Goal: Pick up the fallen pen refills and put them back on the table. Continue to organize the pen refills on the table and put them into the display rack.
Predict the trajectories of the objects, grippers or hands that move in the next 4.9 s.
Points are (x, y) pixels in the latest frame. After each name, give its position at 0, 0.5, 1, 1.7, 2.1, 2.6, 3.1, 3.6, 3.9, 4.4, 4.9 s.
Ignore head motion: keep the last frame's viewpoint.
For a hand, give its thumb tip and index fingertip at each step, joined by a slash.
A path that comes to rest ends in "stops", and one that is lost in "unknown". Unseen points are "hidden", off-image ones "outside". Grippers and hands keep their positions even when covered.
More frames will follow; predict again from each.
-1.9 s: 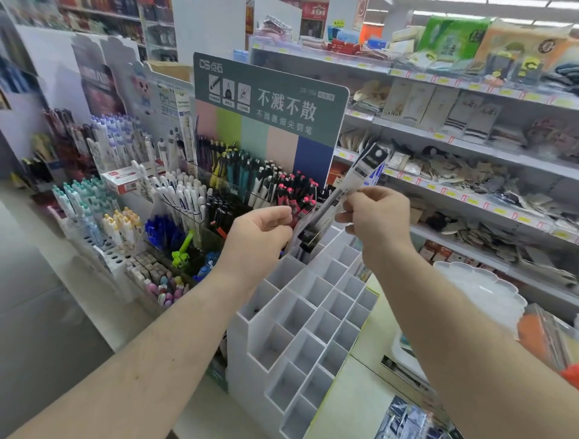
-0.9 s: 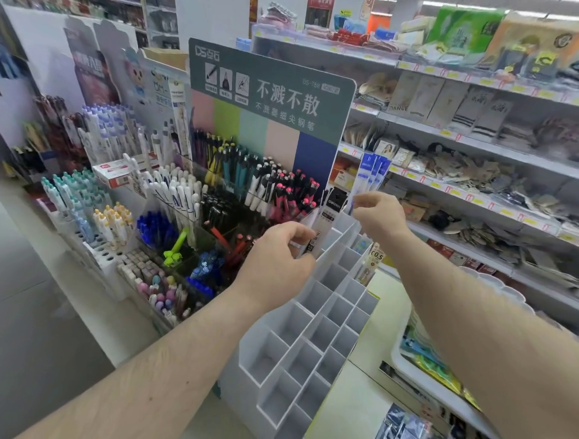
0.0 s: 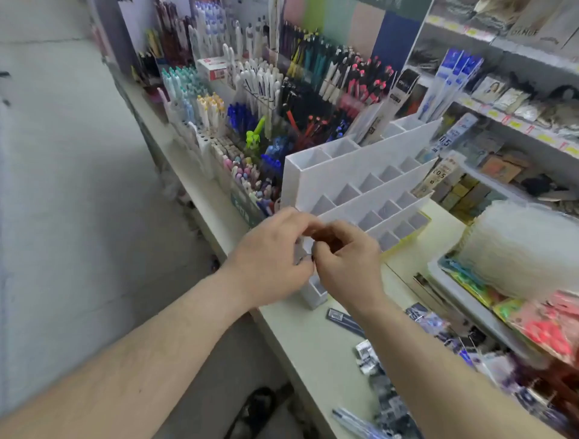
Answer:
blue and white refill packet: hidden (221, 311) (221, 311) (221, 311) (222, 322) (207, 336) (197, 326) (287, 321) (367, 317) (383, 332) (403, 312)
dark navy refill packet: (355, 326) (355, 326) (355, 326) (355, 326) (355, 326) (355, 326) (355, 326) (355, 326) (355, 326) (380, 333) hidden
clear pale blue refill packet: (362, 425) (362, 425) (362, 425) (362, 425) (362, 425) (362, 425) (362, 425) (362, 425) (362, 425) (383, 421) (474, 394)
left hand: (308, 255)/(325, 228) (188, 355)/(189, 319) (166, 347)/(169, 325) (207, 344)/(207, 330) (209, 345)/(210, 334) (196, 345)/(192, 340) (193, 334)/(195, 333) (277, 323)/(281, 330) (346, 318)/(348, 323) (364, 334)/(364, 322) (409, 319)/(389, 304)
right hand: (322, 248)/(301, 234) (203, 349)/(208, 314) (194, 346)/(203, 330) (220, 331)/(221, 321) (224, 338)/(227, 331) (206, 356)/(202, 349) (194, 347)/(191, 347) (315, 351)/(308, 344) (375, 391)/(370, 377) (401, 433)/(406, 431) (479, 394)/(475, 397)

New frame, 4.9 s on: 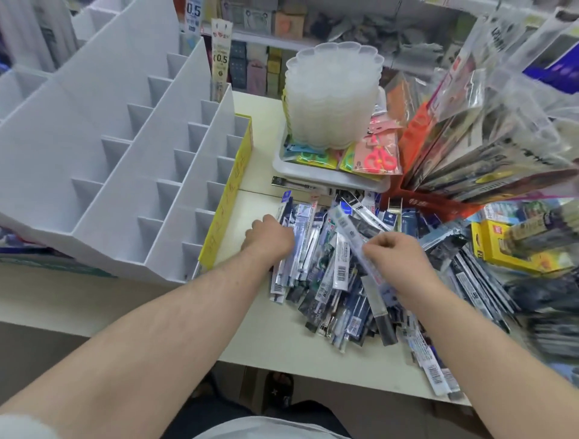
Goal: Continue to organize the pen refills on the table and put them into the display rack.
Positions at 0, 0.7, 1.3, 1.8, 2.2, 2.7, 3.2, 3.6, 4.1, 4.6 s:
dark navy refill packet: hidden hidden (273, 256) (273, 256) (273, 256) (273, 256) (273, 256) (261, 263) (241, 247) (187, 226)
bunch of assorted refill packets: (297, 246) (302, 253) (252, 201) (241, 213) (230, 206) (217, 205) (236, 241) (232, 246) (243, 242) (214, 222)
gold and black refill packets: hidden hidden (301, 235) (301, 235) (301, 235) (301, 235) (301, 235) (278, 229) hidden hidden
green 0.5 refill packet: hidden hidden (266, 190) (258, 214) (240, 194) (245, 216) (249, 236) (244, 233) (250, 230) hidden
clear pale blue refill packet: (360, 249) (347, 240) hidden hidden hidden hidden hidden hidden hidden hidden
left hand: (289, 225)/(268, 224) (312, 257)/(301, 250) (266, 218)/(261, 203) (254, 242)/(256, 221) (252, 198)/(240, 189) (234, 205)/(229, 204) (257, 251)/(248, 239) (246, 261)/(245, 244) (274, 254)/(256, 235) (235, 243)/(228, 227)
right hand: (363, 246)/(362, 251) (323, 290)/(324, 268) (305, 251)/(302, 231) (246, 225)/(237, 215) (280, 177)/(248, 195) (261, 180)/(238, 189) (277, 257)/(287, 239) (272, 241)/(286, 214) (269, 249)/(263, 246) (278, 203)/(289, 195)

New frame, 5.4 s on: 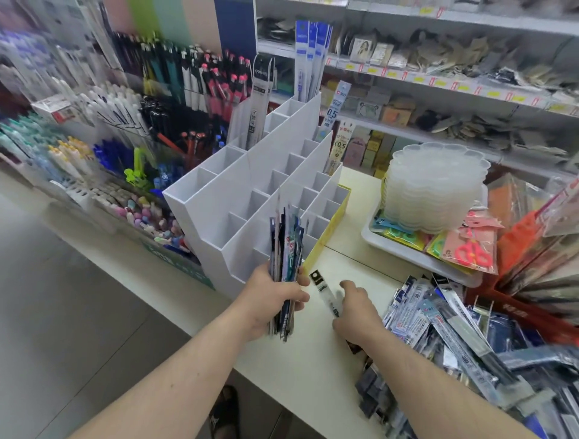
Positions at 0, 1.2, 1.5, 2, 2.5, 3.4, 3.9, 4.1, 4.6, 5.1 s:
dark navy refill packet: (291, 276) (161, 114) (107, 71) (55, 12) (95, 40) outside (49, 44) (37, 51) (17, 31) outside
bunch of assorted refill packets: (285, 272) (232, 144) (212, 127) (186, 92) (195, 102) (177, 81) (112, 82) (86, 75) (91, 66) (192, 48)
gold and black refill packets: hidden (303, 184) (267, 167) (260, 142) (239, 147) (234, 128) (252, 114) (226, 125) (200, 150) (205, 143)
clear refill packet with black top: (333, 306) (330, 136) (293, 118) (304, 88) (279, 77) (297, 69) (311, 74) (271, 77) (233, 111) (334, 110)
green 0.5 refill packet: hidden (244, 138) (223, 122) (201, 87) (209, 91) (191, 75) (113, 65) (89, 54) (97, 48) (208, 29)
left hand: (308, 298)/(303, 275) (256, 190)/(271, 163) (236, 165)/(254, 141) (216, 138)/(222, 128) (235, 130)/(237, 112) (216, 138)/(224, 102) (159, 108)/(162, 84) (137, 104)/(138, 76) (147, 105)/(147, 74) (228, 104)/(234, 77)
right hand: (342, 317)/(340, 288) (286, 164)/(290, 173) (251, 154)/(240, 144) (250, 118)/(259, 131) (240, 117)/(220, 119) (238, 100)/(241, 106) (267, 91)/(268, 102) (238, 94)/(243, 119) (207, 137)/(227, 156) (289, 124)/(291, 122)

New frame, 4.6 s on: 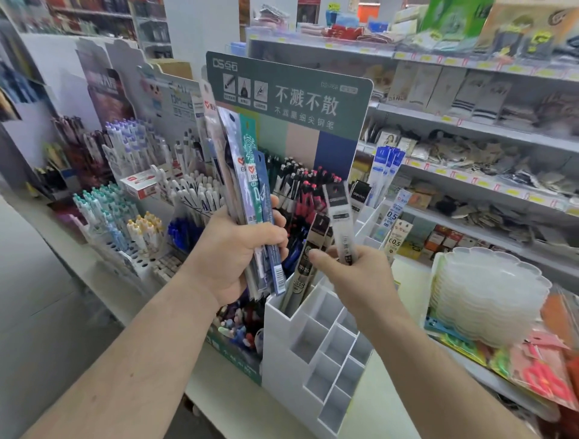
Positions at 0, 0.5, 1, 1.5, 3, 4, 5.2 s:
dark navy refill packet: (270, 224) (366, 234) (405, 258) (423, 296) (443, 288) hidden hidden
bunch of assorted refill packets: (244, 199) (346, 201) (390, 226) (399, 273) (356, 265) (348, 303) (355, 314)
clear refill packet with black top: (342, 234) (448, 250) (463, 290) (488, 285) (482, 290) (421, 295) (467, 347)
green 0.5 refill packet: (253, 186) (365, 185) (412, 213) (433, 260) (381, 271) (380, 314) (439, 348)
left hand: (287, 236)/(284, 205) (375, 254)/(387, 234) (419, 281)/(417, 260) (442, 317)/(452, 296) (378, 294)/(372, 272) (379, 344)/(378, 310) (373, 342)/(373, 331)
right hand: (311, 251)/(327, 270) (394, 252)/(402, 255) (454, 256)/(427, 282) (439, 275)/(435, 283) (436, 278)/(449, 287) (382, 282)/(384, 285) (423, 334)/(427, 338)

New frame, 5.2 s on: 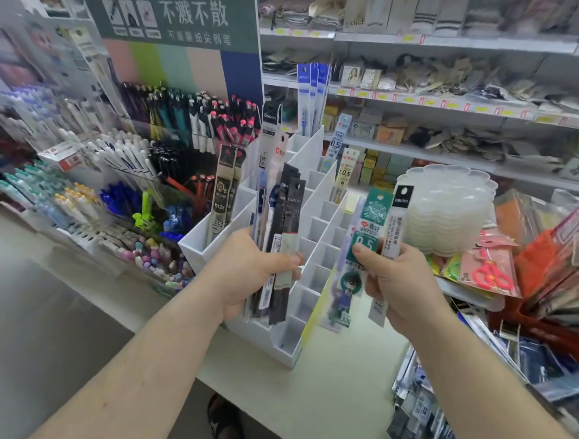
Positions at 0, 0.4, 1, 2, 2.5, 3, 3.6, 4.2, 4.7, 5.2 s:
bunch of assorted refill packets: (276, 240) (264, 238) (264, 247) (267, 244) (263, 243) (218, 186) (238, 194) (295, 236) (302, 243) (292, 244)
clear refill packet with black top: (391, 252) (345, 285) (311, 312) (333, 274) (344, 260) (344, 134) (272, 141) stops
green 0.5 refill packet: (359, 256) (315, 290) (295, 311) (282, 306) stops
black and grey refill packets: (285, 244) (272, 247) (273, 253) (276, 248) (272, 250) (235, 195) (254, 199) (317, 239) (335, 242) (339, 243)
left hand: (297, 263)/(296, 253) (288, 262)/(283, 246) (288, 267)/(285, 254) (288, 263)/(287, 252) (285, 261)/(285, 245) (258, 205)/(253, 191) (281, 213)/(272, 200) (310, 251)/(329, 234) (328, 258)/(330, 236) (327, 250)/(326, 230)
right hand: (353, 249)/(356, 252) (316, 283)/(321, 295) (294, 327)/(294, 328) (326, 279)/(323, 270) (345, 255)/(343, 257) (345, 137)/(340, 151) (278, 139)/(290, 166) (322, 212)/(317, 226) (318, 219)/(328, 220) (352, 202)/(338, 226)

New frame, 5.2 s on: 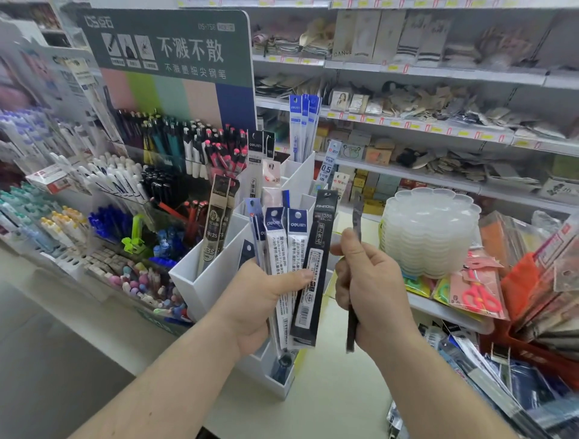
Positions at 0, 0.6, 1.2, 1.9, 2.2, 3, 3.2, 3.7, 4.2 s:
bunch of assorted refill packets: (285, 272) (296, 273) (301, 275) (290, 275) (289, 279) (202, 213) (201, 218) (192, 223) (260, 264)
black and grey refill packets: (331, 272) (338, 278) (344, 278) (326, 274) (320, 277) (344, 188) (306, 193) (282, 215) (287, 199)
left hand: (319, 279)/(318, 258) (327, 282)/(324, 265) (328, 283)/(328, 269) (321, 287)/(316, 266) (319, 293)/(315, 274) (238, 221)/(232, 211) (236, 226)/(231, 217) (231, 228)/(223, 218) (288, 274)/(281, 266)
right hand: (343, 231)/(330, 254) (312, 262)/(314, 259) (330, 243)/(331, 256) (323, 251)/(309, 252) (316, 253)/(304, 257) (331, 190)/(333, 199) (297, 193)/(298, 198) (276, 222)/(278, 226) (314, 229)/(314, 232)

